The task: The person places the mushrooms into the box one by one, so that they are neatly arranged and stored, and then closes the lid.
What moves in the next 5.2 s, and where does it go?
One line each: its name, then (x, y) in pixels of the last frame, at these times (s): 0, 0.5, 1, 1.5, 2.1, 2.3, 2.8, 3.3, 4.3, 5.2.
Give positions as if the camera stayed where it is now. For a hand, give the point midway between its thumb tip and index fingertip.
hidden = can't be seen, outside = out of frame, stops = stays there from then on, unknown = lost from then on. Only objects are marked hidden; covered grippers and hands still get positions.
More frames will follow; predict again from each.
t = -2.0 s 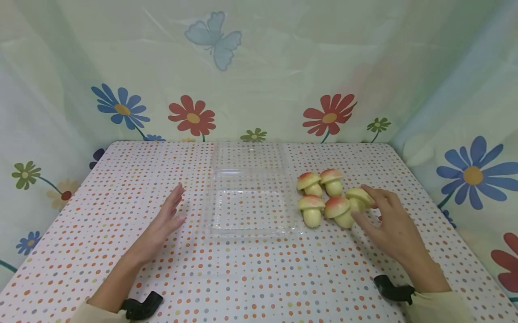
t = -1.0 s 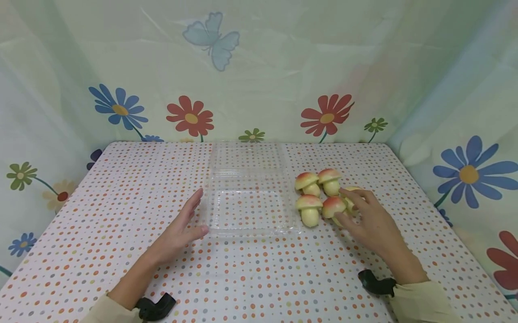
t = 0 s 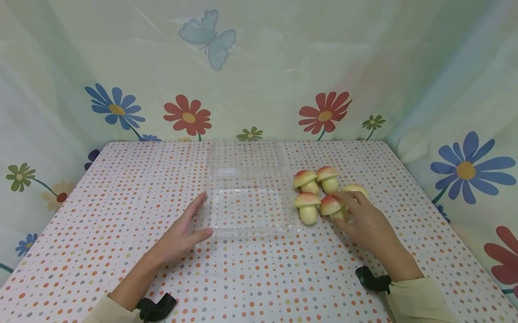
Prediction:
red-capped toy mushroom: (333, 207) (334, 208) (336, 204) (337, 196) (330, 192) (327, 190) (319, 188) (310, 185) (288, 184) (270, 182)
right hand: (345, 207) (345, 207) (350, 202) (352, 195) (345, 191) (341, 189) (334, 187) (325, 185) (301, 182) (282, 180)

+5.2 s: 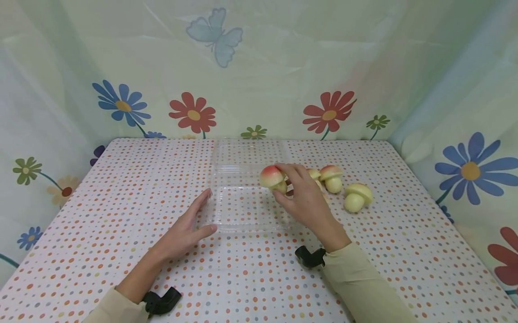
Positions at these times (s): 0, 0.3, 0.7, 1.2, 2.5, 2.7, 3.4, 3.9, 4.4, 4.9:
red-capped toy mushroom: (274, 179) (267, 179) (258, 183) (245, 185) (230, 189) stops
right hand: (285, 178) (280, 177) (270, 180) (257, 182) (241, 187) (239, 186) (236, 187) (242, 183) (261, 179) (271, 180)

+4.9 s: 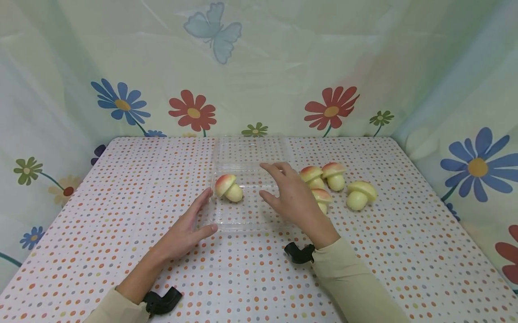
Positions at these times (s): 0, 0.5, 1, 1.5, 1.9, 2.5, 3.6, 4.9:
red-capped toy mushroom: (321, 200) (321, 200) (321, 200) (321, 200) (315, 205) (317, 203) (318, 194) (305, 177)
right hand: (272, 179) (290, 175) (318, 172) (324, 180) (325, 192) (328, 197) (331, 187) (317, 171)

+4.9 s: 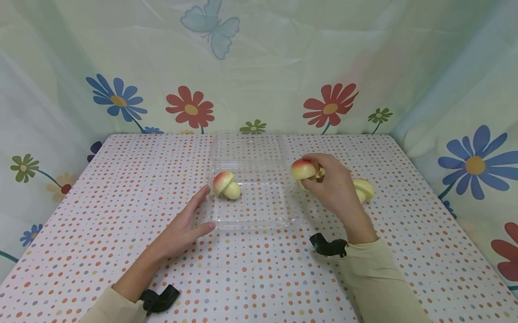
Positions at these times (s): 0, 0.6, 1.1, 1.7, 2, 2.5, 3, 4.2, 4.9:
red-capped toy mushroom: (305, 174) (291, 173) (277, 171) (266, 173) (260, 173) (255, 176) (250, 181) stops
right hand: (315, 169) (301, 168) (288, 168) (277, 170) (271, 169) (265, 172) (260, 177) (255, 179) (261, 175)

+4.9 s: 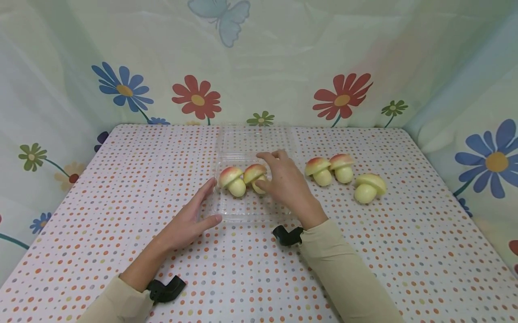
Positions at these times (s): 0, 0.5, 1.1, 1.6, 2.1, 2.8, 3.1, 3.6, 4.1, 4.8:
red-capped toy mushroom: (319, 171) (319, 171) (319, 171) (319, 171) (319, 171) (319, 172) (320, 172) (322, 165) (322, 157) (312, 154)
right hand: (268, 169) (278, 161) (296, 155) (315, 153) (325, 158) (331, 168) (333, 167) (335, 159) (334, 153) (324, 149)

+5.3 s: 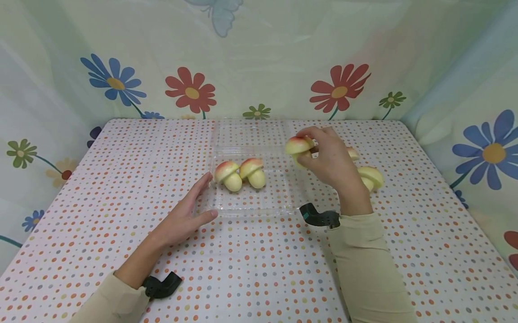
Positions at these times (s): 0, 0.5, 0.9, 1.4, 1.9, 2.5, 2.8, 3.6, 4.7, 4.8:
red-capped toy mushroom: (300, 150) (288, 155) (282, 161) (277, 168) (276, 171) stops
right hand: (310, 148) (298, 152) (291, 157) (289, 164) (287, 168) (286, 165) (287, 163) (320, 149) (382, 156) (385, 161)

